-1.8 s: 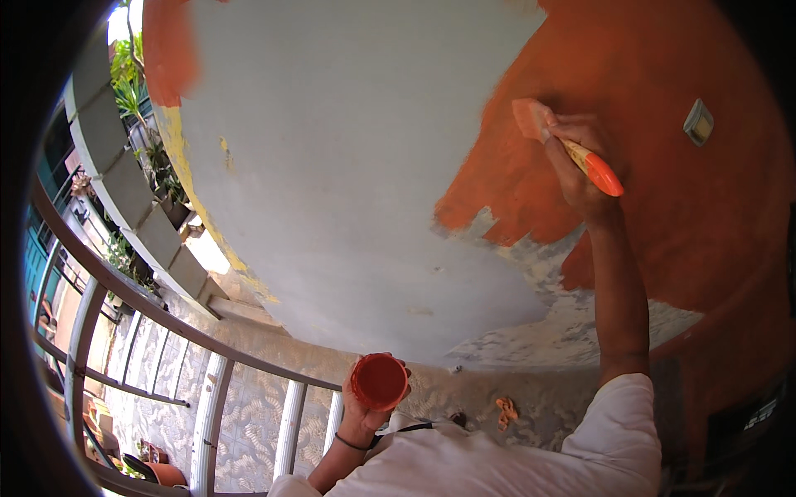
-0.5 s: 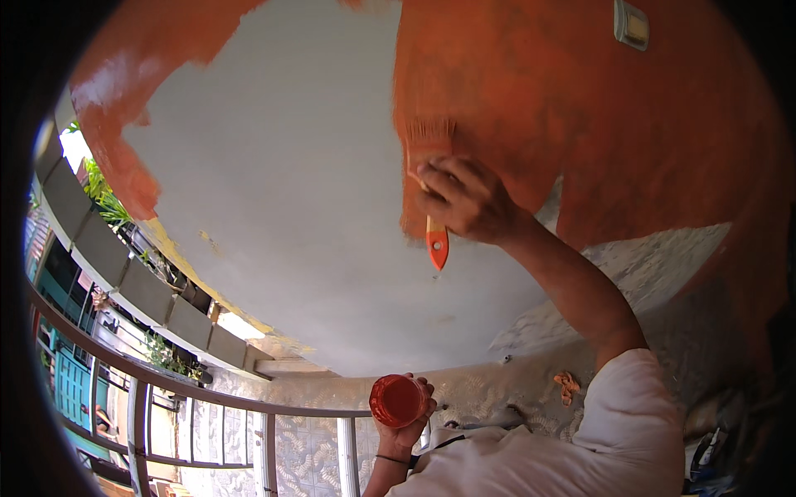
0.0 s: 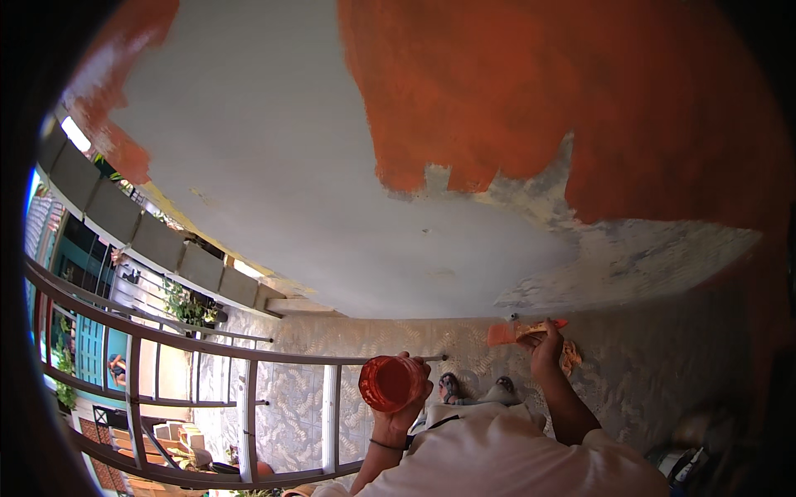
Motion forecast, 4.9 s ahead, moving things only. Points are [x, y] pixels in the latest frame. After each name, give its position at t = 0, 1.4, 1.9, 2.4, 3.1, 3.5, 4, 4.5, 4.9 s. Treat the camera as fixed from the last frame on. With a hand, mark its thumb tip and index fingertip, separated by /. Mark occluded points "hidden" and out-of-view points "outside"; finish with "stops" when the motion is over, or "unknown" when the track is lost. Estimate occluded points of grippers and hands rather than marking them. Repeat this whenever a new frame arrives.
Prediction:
paintbrush with orange-tipped wooden handle: [524, 332] [566, 162] [519, 254] [540, 217] [564, 230] [504, 240] [480, 229] [462, 226] [509, 223]
small cup of orange paint: [391, 383] [446, 344] [425, 320] [403, 322] [387, 329] [393, 325] [377, 337] [374, 340] [370, 338]
left hand: [377, 367]/[402, 353] [435, 325]/[464, 320] [416, 299]/[445, 301] [396, 301]/[425, 302] [385, 313]/[408, 307] [393, 308]/[417, 303] [370, 320]/[395, 313] [371, 322]/[394, 314] [363, 322]/[387, 312]
right hand: [544, 317]/[536, 321] [568, 174]/[550, 193] [520, 264]/[504, 276] [537, 219]/[520, 229] [570, 233]/[547, 241] [514, 248]/[499, 264] [480, 224]/[464, 239] [475, 223]/[464, 236] [530, 226]/[515, 237]

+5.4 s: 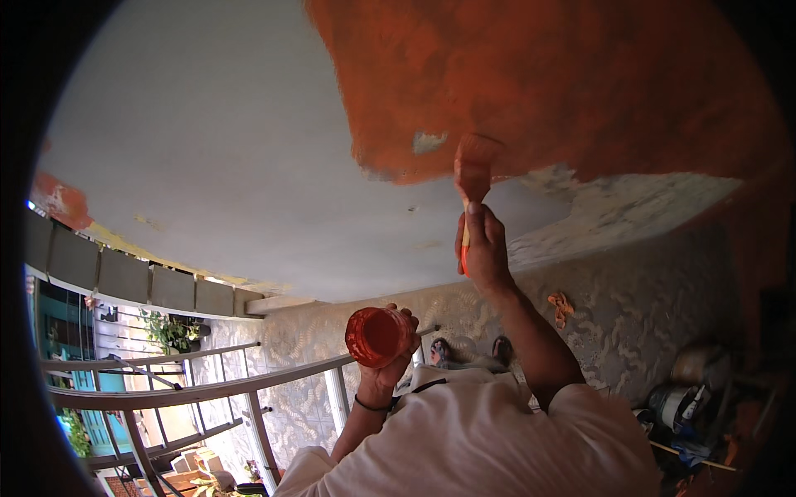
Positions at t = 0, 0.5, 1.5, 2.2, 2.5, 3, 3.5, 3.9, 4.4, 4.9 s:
paintbrush with orange-tipped wooden handle: [473, 196] [523, 139] [406, 192] [409, 201] [396, 248] [395, 245] [430, 181] [426, 250] [483, 223] [472, 217]
small cup of orange paint: [378, 337] [367, 337] [358, 348] [357, 353] [353, 356] [356, 355] [354, 363] [354, 354] [364, 349] [361, 346]
left hand: [365, 322]/[390, 305] [351, 324]/[375, 305] [341, 336]/[361, 316] [339, 341]/[361, 322] [335, 343]/[357, 323] [338, 340]/[362, 321] [337, 349]/[359, 330] [339, 339]/[362, 322] [350, 335]/[372, 314] [347, 332]/[369, 315]
right hand: [472, 201]/[459, 227] [536, 157]/[502, 179] [398, 202]/[400, 216] [394, 219]/[404, 226] [398, 252]/[402, 269] [393, 251]/[396, 271] [409, 195]/[419, 197] [419, 261]/[426, 271] [487, 227]/[471, 233] [474, 229]/[473, 243]

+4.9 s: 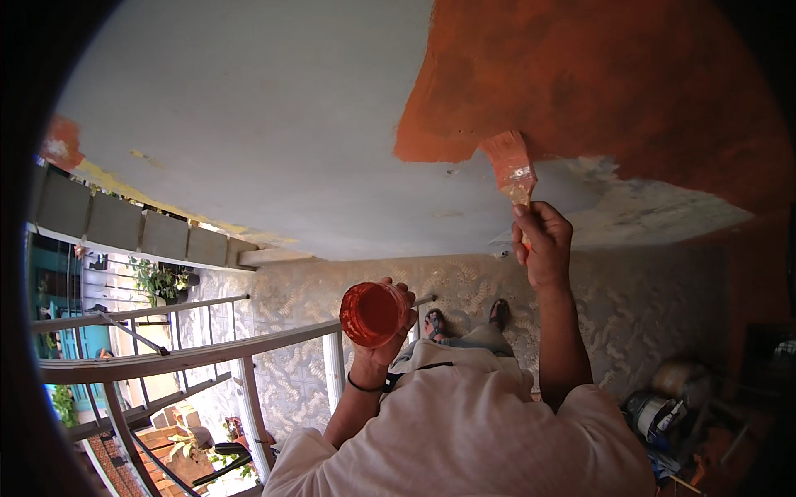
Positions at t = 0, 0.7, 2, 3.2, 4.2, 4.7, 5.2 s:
paintbrush with orange-tipped wooden handle: [519, 193] [539, 227] [509, 302] [509, 281] [509, 240] [501, 186] [510, 187]
small cup of orange paint: [373, 313] [413, 298] [448, 285] [441, 281] [451, 235] [433, 277] [428, 280]
left hand: [359, 296]/[385, 279] [402, 277]/[436, 266] [409, 261]/[439, 255] [400, 259]/[429, 251] [419, 219]/[447, 208] [405, 261]/[432, 253] [397, 265]/[426, 255]
right hand: [519, 205]/[514, 219] [536, 235]/[537, 229] [548, 321]/[544, 302] [542, 299]/[541, 278] [519, 262]/[526, 241] [509, 210]/[516, 196] [514, 213]/[524, 202]

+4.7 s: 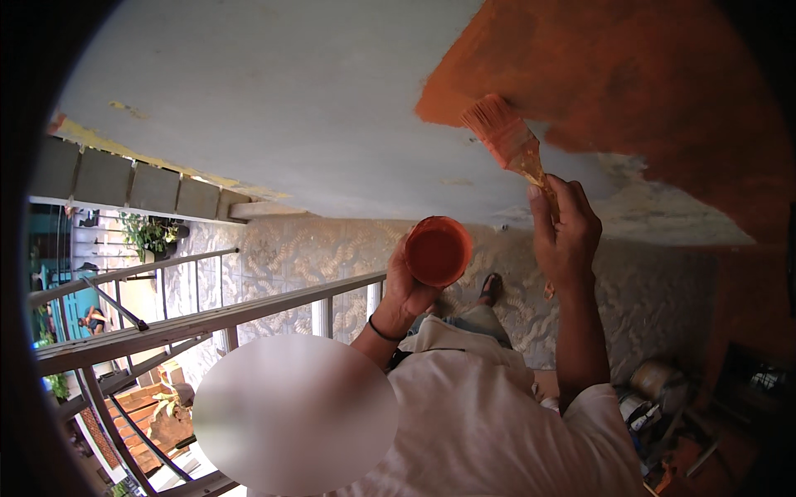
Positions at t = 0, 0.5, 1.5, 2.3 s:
paintbrush with orange-tipped wooden handle: [529, 165] [538, 167] [570, 199] [457, 187]
small cup of orange paint: [437, 251] [430, 253] [402, 270] [374, 280]
left hand: [408, 231]/[438, 225] [398, 234]/[431, 226] [379, 252]/[407, 244] [356, 260]/[391, 250]
right hand: [533, 193]/[543, 178] [539, 197]/[550, 186] [568, 219]/[544, 217] [470, 203]/[459, 207]

